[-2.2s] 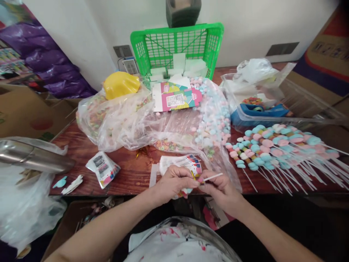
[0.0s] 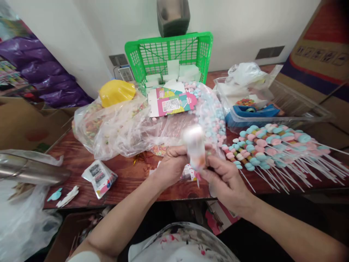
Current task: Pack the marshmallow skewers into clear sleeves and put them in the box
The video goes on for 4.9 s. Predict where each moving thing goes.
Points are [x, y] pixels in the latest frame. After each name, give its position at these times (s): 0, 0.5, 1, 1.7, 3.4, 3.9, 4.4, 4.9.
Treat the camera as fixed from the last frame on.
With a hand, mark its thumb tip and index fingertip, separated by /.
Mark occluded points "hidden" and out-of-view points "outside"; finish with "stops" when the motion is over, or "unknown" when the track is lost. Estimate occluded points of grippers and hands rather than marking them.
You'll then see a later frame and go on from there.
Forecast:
wrapped marshmallow skewer: [196, 151] [179, 176] hidden hidden hidden hidden hidden hidden
pastel marshmallow skewer: hidden hidden hidden hidden hidden hidden [223, 159] [180, 153]
clear printed sleeve: hidden hidden hidden hidden [187, 166] [181, 171] [181, 172] [179, 173]
left hand: [199, 157]/[204, 165] [182, 180]/[188, 170] [97, 253]/outside [177, 176]/[183, 177] [179, 172]/[183, 173] [179, 173]/[182, 177] [179, 171]/[180, 172] [180, 174]/[181, 177]
right hand: [203, 167]/[203, 175] [181, 169]/[186, 174] [208, 223]/[198, 231] [247, 178]/[246, 179] [241, 146]/[252, 159] unknown

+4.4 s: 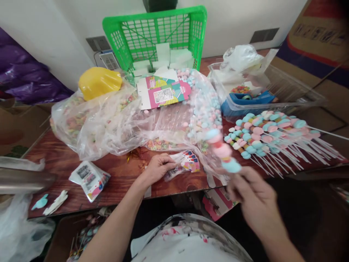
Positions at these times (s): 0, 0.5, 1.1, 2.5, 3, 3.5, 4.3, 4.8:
pastel marshmallow skewer: [222, 151] [176, 148] [215, 163] [203, 170] [211, 181] [207, 183] [200, 194] [191, 194]
clear printed sleeve: [179, 167] [176, 168] [181, 169] [177, 172] [187, 182] [191, 181] [198, 195] [191, 194]
left hand: [177, 166]/[177, 166] [178, 169]/[179, 171] [178, 170]/[176, 170] [176, 170]/[178, 171] [201, 197]/[191, 187] [207, 194]/[201, 187] [222, 208]/[219, 199] [203, 179]/[202, 183]
right hand: [238, 178]/[234, 183] [191, 164]/[189, 167] [241, 177]/[236, 174] [239, 175]/[225, 173] [255, 190]/[239, 188] [248, 188]/[233, 187] [225, 195]/[206, 199] [212, 174]/[202, 181]

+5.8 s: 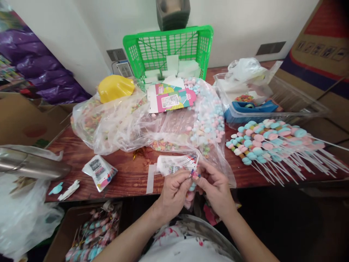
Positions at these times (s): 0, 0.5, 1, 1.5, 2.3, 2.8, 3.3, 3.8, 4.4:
pastel marshmallow skewer: [190, 191] [192, 198] [179, 202] [152, 201] [119, 201] [117, 205] [159, 182] [180, 170] [180, 200]
clear printed sleeve: [190, 191] [192, 198] [179, 202] [152, 201] [119, 201] [117, 205] [159, 182] [180, 170] [180, 200]
gold twist tie: hidden hidden hidden hidden hidden [146, 158] [162, 162] [181, 160] [199, 190]
left hand: [194, 178]/[197, 190] [196, 180]/[196, 194] [192, 183]/[194, 196] [166, 188]/[170, 190] [126, 188]/[128, 197] [123, 182]/[130, 188] [166, 166]/[169, 170] [183, 161]/[185, 168] [195, 195]/[194, 199]
right hand: [195, 176]/[193, 168] [198, 175]/[195, 178] [201, 184]/[188, 181] [175, 176]/[173, 182] [143, 162]/[144, 165] [151, 157]/[149, 161] [177, 168]/[159, 163] [189, 167]/[190, 166] [210, 193]/[200, 199]

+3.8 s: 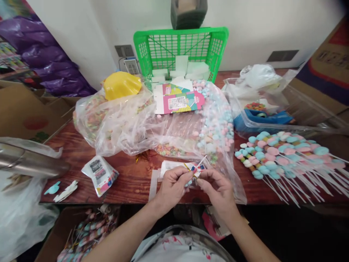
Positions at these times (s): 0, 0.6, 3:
pastel marshmallow skewer: [189, 182] [191, 219] hidden
clear printed sleeve: [189, 182] [191, 219] hidden
gold twist tie: [190, 170] [213, 210] hidden
left hand: [194, 172]/[194, 180] [210, 216]/[208, 220] unknown
right hand: [199, 179]/[200, 178] [226, 215]/[214, 220] [176, 211]/[172, 217]

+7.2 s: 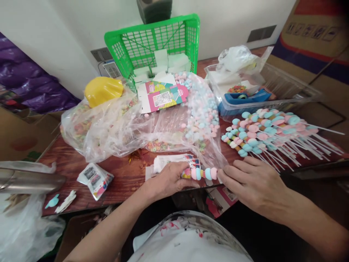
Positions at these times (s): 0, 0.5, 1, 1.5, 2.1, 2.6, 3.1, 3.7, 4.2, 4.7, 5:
pastel marshmallow skewer: [198, 174] [198, 176] [198, 185] [200, 179] [196, 183] [198, 193] [194, 186] [194, 192] [192, 198] [193, 200] [190, 201]
clear printed sleeve: [185, 174] [188, 178] [188, 186] [180, 188] [189, 185] [190, 197] [190, 187] [190, 193] [190, 199] [193, 200] [190, 200]
left hand: [199, 187]/[192, 178] [206, 196]/[198, 180] [207, 211]/[206, 188] [201, 203]/[196, 191] [209, 204]/[203, 190] [215, 229]/[211, 204] [208, 205]/[202, 193] [206, 216]/[195, 204] [205, 224]/[197, 207] [217, 230]/[208, 212] [202, 183]/[203, 202]
right hand: [228, 179]/[219, 175] [228, 176]/[220, 178] [225, 183]/[219, 184] [233, 184]/[224, 181] [228, 184]/[216, 181] [211, 197]/[209, 197] [227, 179]/[219, 184] [218, 178]/[217, 188] [220, 196]/[215, 204] [205, 201]/[206, 205] [213, 178]/[210, 186]

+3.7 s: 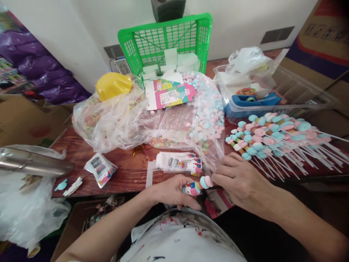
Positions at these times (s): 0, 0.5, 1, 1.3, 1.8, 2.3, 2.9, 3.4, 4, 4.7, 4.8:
pastel marshmallow skewer: [193, 188] [190, 194] [192, 196] [188, 196] [190, 174] [176, 194] [173, 200] [154, 208] [133, 203] [114, 200] [116, 199]
clear printed sleeve: [189, 189] [188, 195] [192, 196] [188, 196] [190, 174] [176, 194] [173, 200] [153, 210] [132, 206] [113, 202] [115, 202]
left hand: [203, 212]/[193, 200] [202, 219]/[195, 203] [213, 225]/[206, 209] [201, 180]/[201, 199] [189, 163]/[194, 153] [178, 175]/[181, 184] [183, 187]/[184, 195] [166, 191]/[166, 196] [146, 183]/[150, 189] [118, 181]/[124, 185] [121, 180]/[126, 184]
right hand: [218, 177]/[216, 186] [218, 194]/[212, 201] [203, 198]/[204, 202] [212, 176]/[210, 184] [192, 175]/[192, 179] [181, 177]/[177, 179] [180, 177]/[188, 177] [181, 185]/[165, 184] [152, 174]/[153, 181] [146, 152]/[146, 155] [146, 152]/[147, 155]

